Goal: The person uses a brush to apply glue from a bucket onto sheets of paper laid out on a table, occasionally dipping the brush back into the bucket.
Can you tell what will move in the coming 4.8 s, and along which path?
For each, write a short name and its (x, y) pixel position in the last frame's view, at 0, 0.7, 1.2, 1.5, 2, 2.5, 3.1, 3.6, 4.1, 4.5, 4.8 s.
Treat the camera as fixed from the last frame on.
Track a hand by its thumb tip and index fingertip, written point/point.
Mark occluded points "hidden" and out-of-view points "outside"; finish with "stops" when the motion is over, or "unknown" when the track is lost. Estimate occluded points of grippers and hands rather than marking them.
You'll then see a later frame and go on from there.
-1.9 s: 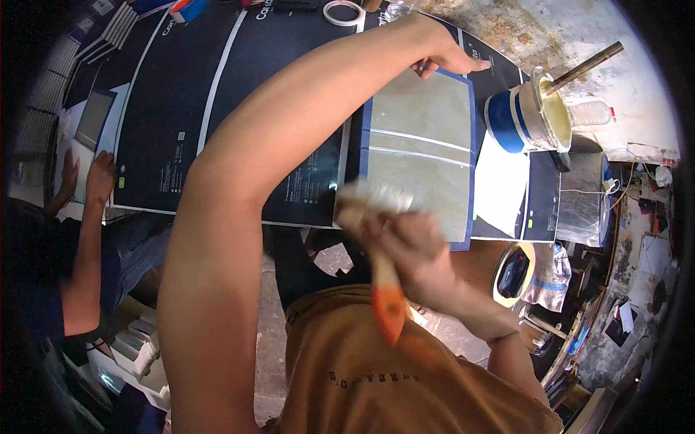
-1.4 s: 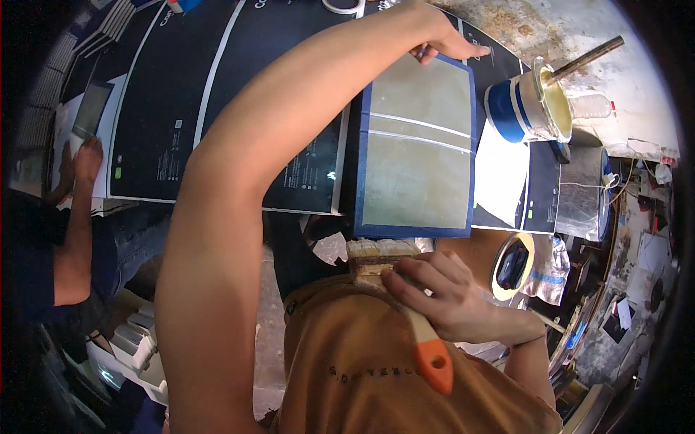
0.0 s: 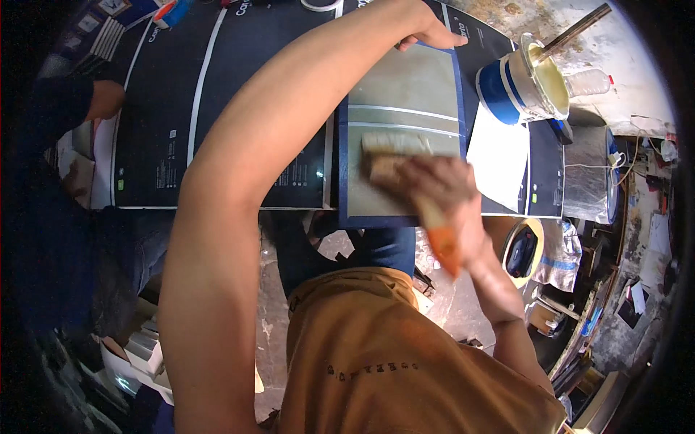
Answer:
wide brush with orange-tipped handle: (414, 193) (457, 285) (457, 300) (409, 250) (355, 235) (442, 217) (483, 220) (462, 149) (510, 243) (532, 280) (579, 192)
left hand: (467, 45)/(410, 42) (442, 34)/(383, 49) (440, 36)/(387, 25) (425, 25)/(378, 21) (437, 37)/(389, 18) (429, 31)/(387, 11) (423, 30)/(374, 32) (420, 25)/(369, 30) (423, 20)/(378, 26) (421, 37)/(377, 33) (379, 101)/(353, 77)
right hand: (415, 202)/(404, 171) (458, 288)/(443, 270) (457, 297)/(441, 280) (417, 251)/(406, 235) (361, 240)/(354, 226) (450, 224)/(432, 216) (484, 228)/(471, 221) (471, 155)/(462, 141) (514, 243)/(504, 229) (529, 282)/(528, 268) (574, 185)/(575, 182)

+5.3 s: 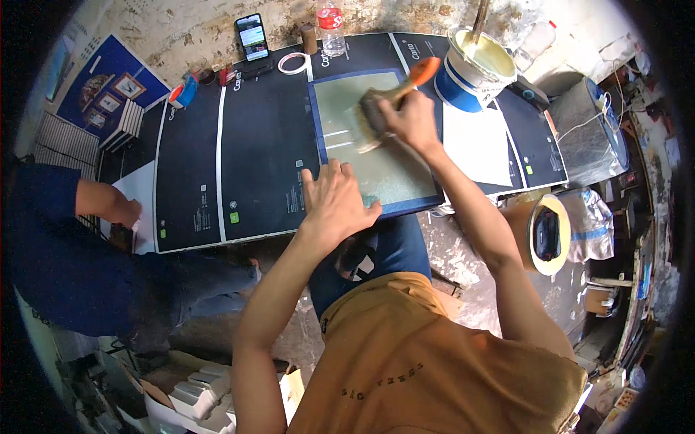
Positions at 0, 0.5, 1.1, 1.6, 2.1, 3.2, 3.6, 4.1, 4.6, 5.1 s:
wide brush with orange-tipped handle: (391, 102) (417, 68) (332, 44) (317, 44) (338, 90) (544, 204) (337, 57) (355, 73) (381, 62) (436, 71)
blue-edged book cover sheet: (371, 141) (371, 141) (371, 141) (371, 141) (371, 141) (356, 141) (347, 139) stops
left hand: (374, 204)/(342, 177) (372, 205)/(343, 180) (376, 212)/(348, 177) (374, 208)/(347, 176) (371, 206)/(340, 174) (308, 132)/(289, 125) (304, 134)/(301, 135) (294, 141)/(292, 144) (294, 141)/(293, 140) (297, 142)/(298, 146)
right hand: (378, 101)/(393, 104) (414, 69)/(413, 64) (328, 48)/(329, 39) (316, 54)/(314, 48) (330, 100)/(339, 97) (555, 198)/(550, 193) (331, 54)/(336, 45) (343, 72)/(357, 74) (367, 63)/(377, 68) (425, 69)/(434, 76)

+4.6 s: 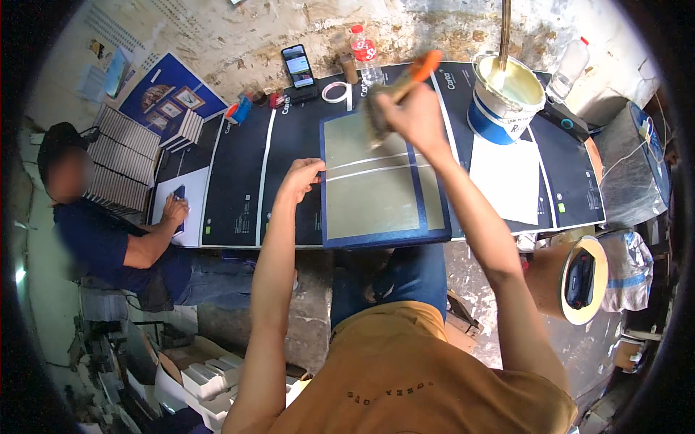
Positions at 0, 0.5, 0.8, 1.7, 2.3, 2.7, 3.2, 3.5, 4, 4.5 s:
wide brush with orange-tipped handle: (395, 98) (451, 104) (406, 133) (511, 220) (538, 243) (570, 259) (566, 252) (570, 257) (568, 241) (564, 238)
blue-edged book cover sheet: (369, 171) (369, 173) (369, 171) (369, 173) (355, 171) (278, 196) (264, 202) stops
left hand: (326, 167)/(326, 166) (328, 168)/(329, 171) (330, 164)/(333, 169) (329, 166)/(333, 170) (318, 164)/(320, 169) (249, 191)/(247, 190) (317, 104)/(321, 102) (385, 125)/(384, 125) (385, 123)/(380, 129) (394, 129)/(380, 117)
right hand: (380, 99)/(393, 103) (439, 102)/(450, 108) (406, 130)/(419, 133) (511, 208)/(514, 211) (541, 237)/(543, 234) (572, 251)/(574, 247) (570, 241)/(573, 242) (571, 247)/(573, 246) (570, 231)/(571, 230) (566, 229)/(568, 227)

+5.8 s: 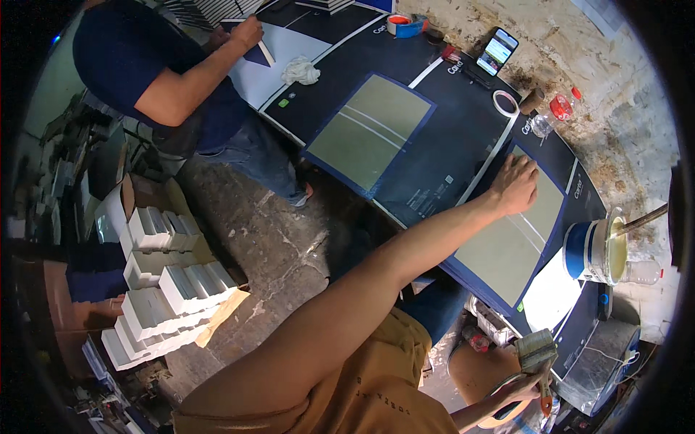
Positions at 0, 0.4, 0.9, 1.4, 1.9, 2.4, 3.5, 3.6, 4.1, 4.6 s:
left hand: (533, 191)/(532, 171) (534, 188)/(536, 152) (540, 199)/(531, 163) (542, 194)/(526, 159) (548, 198)/(542, 147) (548, 200)/(546, 149) (535, 200)/(533, 167) (530, 193)/(528, 166) (531, 159)/(524, 159) (443, 271)/(456, 206)
right hand: (548, 366)/(545, 364) (547, 367)/(544, 366) (543, 368)/(542, 368) (547, 365)/(546, 363) (545, 364)/(546, 363) (545, 364)/(545, 363) (544, 369)/(544, 369) (547, 368)/(546, 369) (541, 374)/(536, 375) (538, 369)/(535, 368)

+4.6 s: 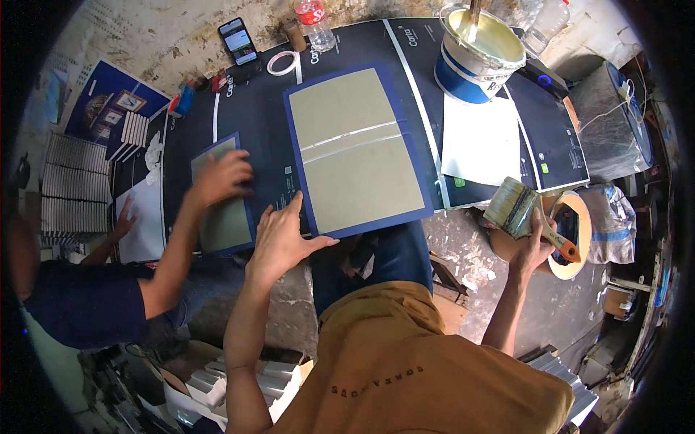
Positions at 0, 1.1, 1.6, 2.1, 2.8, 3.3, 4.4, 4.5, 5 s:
wide brush with orange-tipped handle: (530, 219) (543, 207) (579, 152) hidden (499, 28) outside outside outside outside
left hand: (333, 245)/(294, 191) (336, 187)/(328, 194) (384, 182)/(375, 196) (371, 188)/(365, 201) (371, 194)/(365, 205) (360, 193)/(359, 200) (330, 138)/(347, 150) (330, 143)/(345, 156) (332, 167)/(347, 163)
right hand: (539, 213)/(537, 213) (544, 204)/(553, 193) (587, 173)/(595, 162) unknown

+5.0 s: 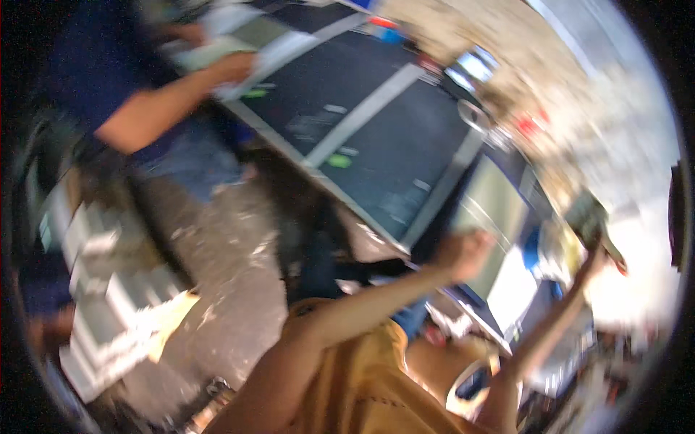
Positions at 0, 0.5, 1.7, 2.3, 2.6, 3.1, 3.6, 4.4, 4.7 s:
wide brush with orange-tipped handle: (596, 230) (536, 233) (527, 329) (535, 323) (524, 284) (547, 214) (557, 233) (535, 167) (517, 154)
left hand: (489, 241)/(484, 242) (478, 233)/(473, 243) (472, 227)/(474, 239) (473, 228)/(471, 240) (472, 228)/(469, 240) (470, 230)/(465, 244) (470, 229)/(464, 249) stops
right hand: (600, 239)/(603, 231) (533, 224)/(539, 228) (529, 317)/(530, 323) (539, 312)/(538, 318) (523, 276)/(520, 279) (546, 210)/(546, 207) (550, 227)/(554, 222) (537, 167)/(533, 161) (517, 152)/(518, 147)

